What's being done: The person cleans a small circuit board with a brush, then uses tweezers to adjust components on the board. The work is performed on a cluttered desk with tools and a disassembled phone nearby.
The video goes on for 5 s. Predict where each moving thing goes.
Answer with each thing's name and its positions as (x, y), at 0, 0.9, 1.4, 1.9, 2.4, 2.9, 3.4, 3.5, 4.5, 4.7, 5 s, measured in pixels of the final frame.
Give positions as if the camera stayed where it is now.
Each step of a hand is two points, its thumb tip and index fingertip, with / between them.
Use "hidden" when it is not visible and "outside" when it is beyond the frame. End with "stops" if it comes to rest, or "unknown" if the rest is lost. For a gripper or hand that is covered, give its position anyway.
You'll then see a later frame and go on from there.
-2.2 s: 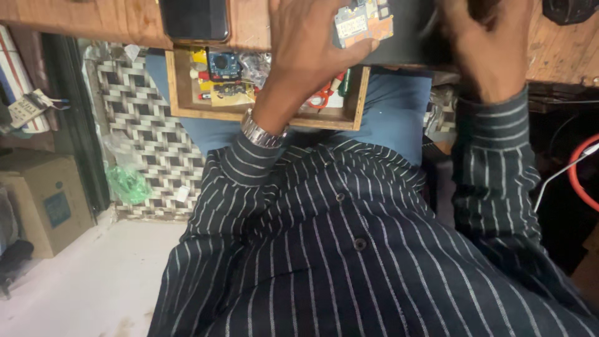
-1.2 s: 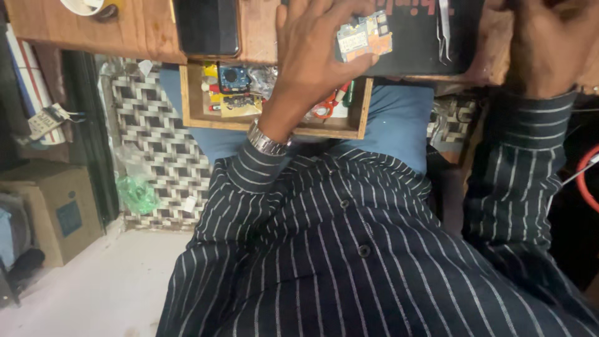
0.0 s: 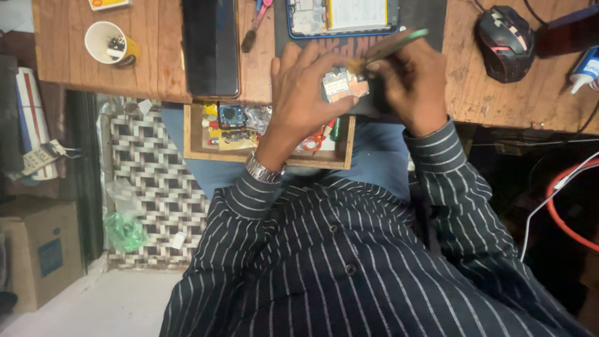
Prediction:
green-handled brush: (386, 49) (393, 43) (376, 41) (376, 41) (376, 41) (376, 41) (376, 41) (376, 41) (376, 41) (376, 41) (374, 37)
black computer mouse: (505, 44) (505, 44) (516, 33) (526, 29) (529, 27) (533, 24) (529, 26) (543, 32) stops
right hand: (379, 60)/(375, 53) (393, 63)/(398, 42) (500, 48)/(528, 19) (499, 55)/(511, 23) (501, 52)/(511, 22) (503, 50)/(512, 20) (485, 50)/(504, 25) (460, 54)/(478, 33) (402, 44)/(415, 31) (405, 42)/(416, 28) (372, 67)/(388, 38)

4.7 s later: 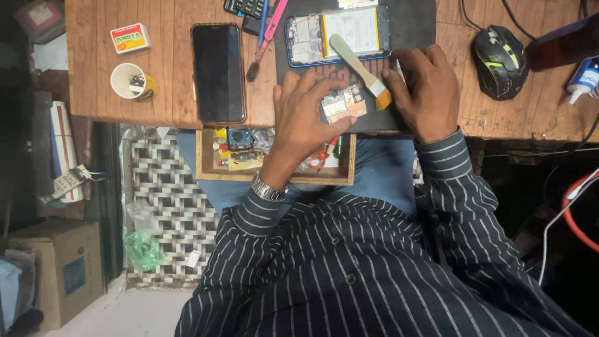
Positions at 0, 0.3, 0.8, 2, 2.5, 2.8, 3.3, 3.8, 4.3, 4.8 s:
green-handled brush: (360, 70) (358, 68) (388, 58) (372, 71) (370, 73) (370, 54) (355, 71) stops
black computer mouse: (501, 62) (501, 62) (501, 62) (501, 62) (501, 62) (501, 62) (490, 53) (490, 52) (492, 61) (492, 61)
right hand: (387, 71)/(396, 58) (358, 93)/(371, 69) (384, 72)/(394, 64) (374, 83)/(373, 75) (373, 82)/(372, 77) (374, 74)/(379, 62) (467, 51)/(481, 40) (474, 69)/(508, 38) (389, 79)/(402, 65) (394, 79)/(406, 66)

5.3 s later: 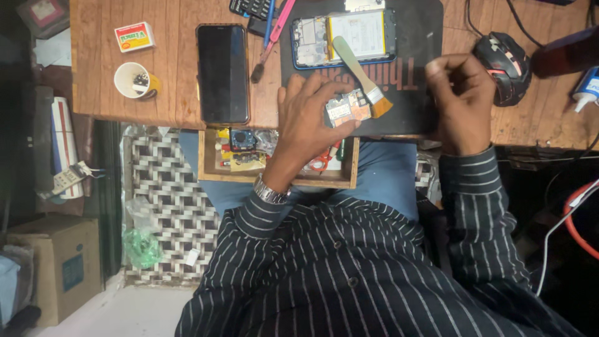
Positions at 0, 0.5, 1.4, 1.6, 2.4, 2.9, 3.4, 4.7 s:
green-handled brush: (361, 76) (364, 70) (413, 56) (417, 54) stops
metal tweezers: (407, 81) (400, 81) (458, 70) (469, 71) (421, 73) (406, 79) (402, 68) (397, 71)
right hand: (429, 67)/(432, 69) (393, 90)/(404, 64) (434, 69)/(438, 70) (479, 64)/(446, 63) (398, 72)/(411, 71) (387, 85)/(388, 75) (381, 79)/(383, 76) (378, 82)/(380, 80)

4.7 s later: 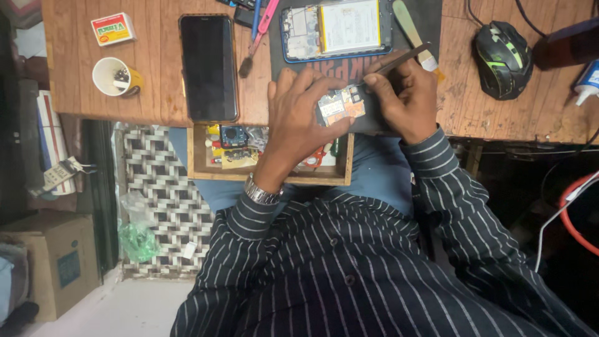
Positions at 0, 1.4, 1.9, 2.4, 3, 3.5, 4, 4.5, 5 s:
metal tweezers: (391, 64) (393, 70) (389, 71) (387, 85) (379, 109) (382, 108) (379, 111) (380, 109) (384, 107)
left hand: (349, 121)/(343, 87) (346, 127)/(339, 72) (329, 127)/(326, 78) (330, 125)/(323, 79) stops
right hand: (370, 76)/(373, 73) (370, 78)/(374, 74) (369, 83)/(375, 72) (368, 90)/(373, 81) (364, 108)/(366, 105) (364, 106)/(367, 103) (359, 112)/(365, 105) (361, 110)/(365, 103) (364, 105)/(368, 101)

